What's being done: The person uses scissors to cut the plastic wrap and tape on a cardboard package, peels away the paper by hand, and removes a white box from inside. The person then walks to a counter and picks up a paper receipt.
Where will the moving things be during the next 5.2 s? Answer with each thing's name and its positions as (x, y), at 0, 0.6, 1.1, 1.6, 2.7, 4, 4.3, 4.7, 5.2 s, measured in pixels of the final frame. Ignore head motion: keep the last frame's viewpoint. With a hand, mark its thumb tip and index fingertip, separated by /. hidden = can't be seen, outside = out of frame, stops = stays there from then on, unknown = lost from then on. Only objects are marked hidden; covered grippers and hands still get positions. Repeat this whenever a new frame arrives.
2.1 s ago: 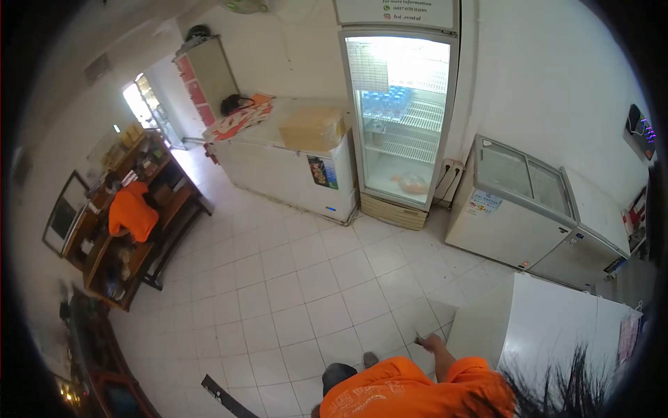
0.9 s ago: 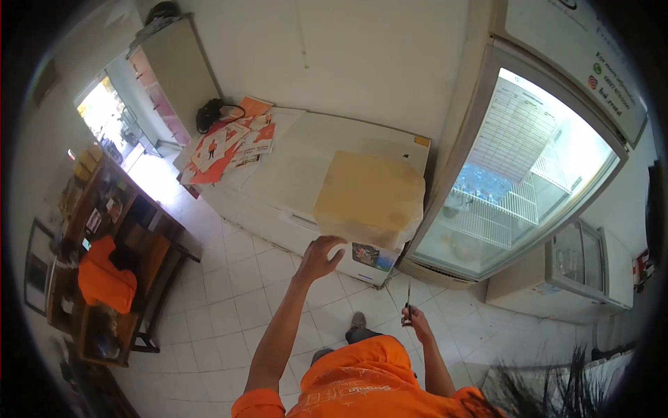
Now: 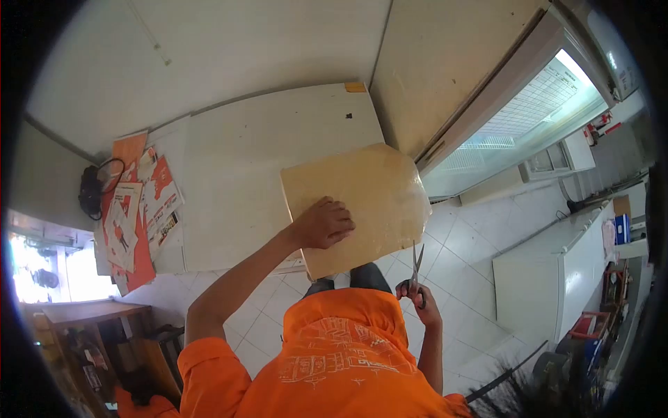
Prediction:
black-handled scissors: (415, 278) (371, 251) (367, 240) (369, 243) (368, 135) (407, 245) (385, 238) (383, 239) (392, 247)
left hand: (346, 236)/(347, 230) (345, 218)/(341, 217) (354, 213)/(350, 204) (353, 209)/(349, 208) (342, 212)/(338, 211) (353, 251)/(351, 238) (325, 262)/(326, 248) (319, 270)/(328, 240) (311, 256)/(314, 247)
right hand: (420, 298)/(404, 296) (386, 254)/(367, 279) (377, 243)/(364, 264) (376, 244)/(368, 267) (367, 131)/(366, 151) (415, 262)/(425, 241) (404, 251)/(401, 223) (401, 251)/(396, 224) (405, 260)/(407, 235)

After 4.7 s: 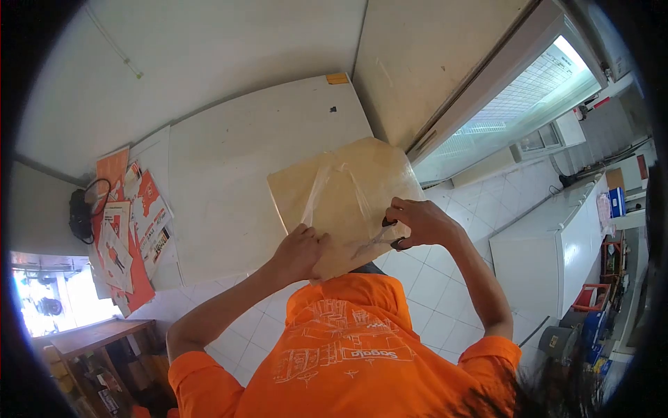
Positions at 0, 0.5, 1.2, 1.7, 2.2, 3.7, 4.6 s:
black-handled scissors: (380, 239) (390, 247) (358, 254) (350, 283) (356, 293) (467, 232) (446, 214)
brown paper package in clear plastic wrap: (345, 206) (346, 207) (339, 210) (343, 210) (358, 208) (368, 201) (396, 193)
left hand: (318, 276)/(323, 245) (308, 263)/(311, 254) (326, 301)/(327, 291) (331, 290)/(324, 295) (349, 284)/(342, 274) (371, 188)/(374, 193) (425, 148)/(427, 158)
right hand: (399, 250)/(393, 223) (405, 260)/(405, 233) (377, 267)/(377, 240) (355, 277)/(356, 265) (368, 288)/(363, 283) (458, 242)/(469, 236) (434, 220)/(447, 201)

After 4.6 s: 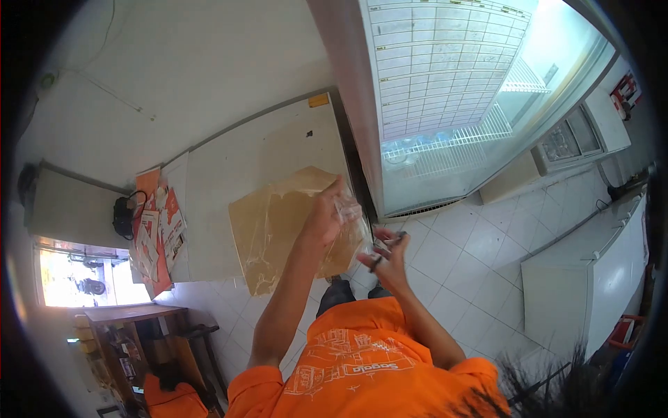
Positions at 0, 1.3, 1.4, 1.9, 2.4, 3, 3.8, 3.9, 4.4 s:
black-handled scissors: (382, 249) (389, 206) (390, 210) (405, 267) (382, 281) (375, 271) hidden hidden hidden
brown paper package in clear plastic wrap: (296, 228) (300, 227) (309, 230) (283, 234) (277, 235) (274, 236) (263, 246) (261, 246) (256, 249)
left hand: (335, 179)/(346, 187) (333, 158)/(330, 157) (342, 161)/(340, 156) (264, 227)/(267, 219) (244, 226)/(245, 223) (258, 246)/(253, 240) (243, 231)/(233, 223) (245, 231)/(230, 222) (244, 235)/(236, 228)
right hand: (362, 255)/(388, 233) (375, 212)/(390, 213) (375, 218)/(390, 218) (386, 267)/(401, 265) (364, 278)/(378, 280) (368, 267)/(380, 264) (269, 228)/(283, 199) (279, 221)/(284, 198) (236, 236)/(251, 211)

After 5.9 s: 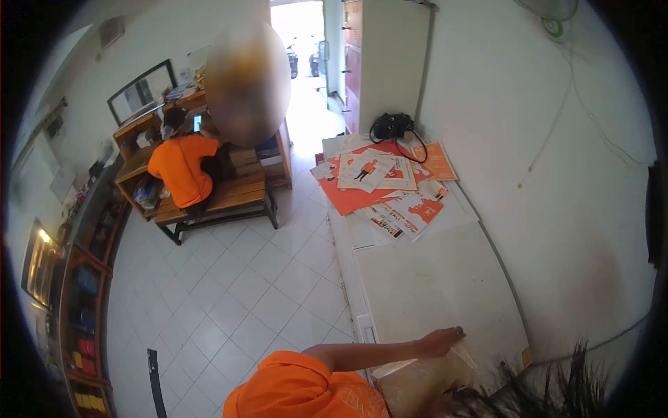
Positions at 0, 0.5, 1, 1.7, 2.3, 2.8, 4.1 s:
black-handled scissors: hidden (464, 392) (460, 406) outside outside outside (360, 402)
brown paper package in clear plastic wrap: (423, 385) (434, 392) (426, 395) (436, 394) (428, 394) (439, 398) (436, 397)
left hand: (444, 350)/(465, 334) (461, 329)/(461, 331) (437, 335)/(442, 330) (423, 361)/(419, 355) (414, 351)/(411, 350) (397, 395)/(402, 390) (381, 389)/(387, 387)
right hand: (456, 382)/(469, 393) (462, 383)/(471, 389) (460, 398)/(467, 406) outside outside outside (348, 394)/(358, 407)

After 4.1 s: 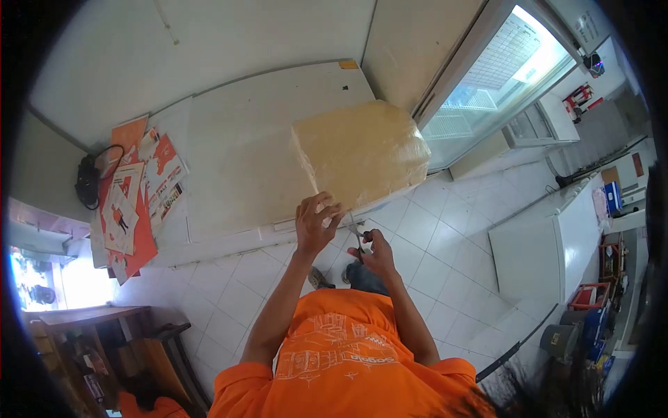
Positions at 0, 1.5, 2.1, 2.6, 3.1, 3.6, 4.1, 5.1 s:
black-handled scissors: (359, 236) (397, 229) (397, 220) (410, 221) (414, 217) (409, 214) stops
left hand: (341, 214)/(339, 207) (343, 212)/(339, 210) (340, 212)/(337, 209) (369, 196)/(364, 190) (395, 190)/(391, 181) stops
right hand: (349, 250)/(367, 238) (392, 231)/(395, 247) (389, 225)/(391, 236) (412, 224)/(402, 241) (419, 220)/(410, 238) (397, 224)/(406, 225) (393, 224)/(409, 224) (392, 226)/(410, 217)

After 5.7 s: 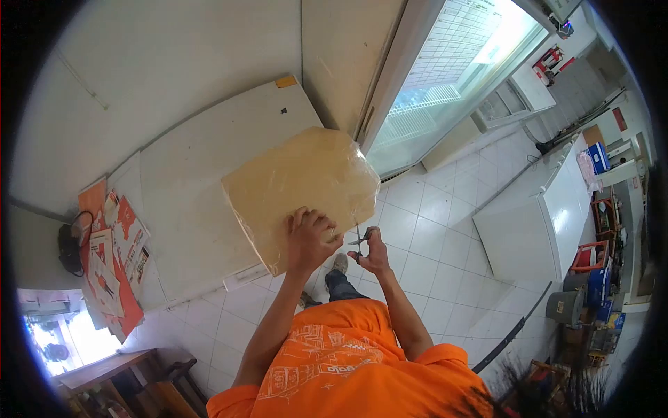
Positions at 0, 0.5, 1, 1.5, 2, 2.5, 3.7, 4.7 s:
black-handled scissors: (359, 240) (357, 235) (361, 233) (386, 232) (375, 261) (368, 256) (362, 240) (379, 217)
left hand: (337, 235)/(331, 228) (338, 237)/(331, 227) (326, 224)/(330, 226) (347, 234)/(344, 223) (352, 231)/(351, 230) (353, 232)/(352, 233) (351, 230)/(348, 222) (357, 225)/(352, 212)
right hand: (346, 254)/(366, 235) (348, 240)/(364, 218) (348, 242)/(368, 219) (371, 243)/(377, 240) (367, 269)/(367, 274) (372, 265)/(364, 277) (353, 261)/(373, 245) (370, 227)/(373, 232)

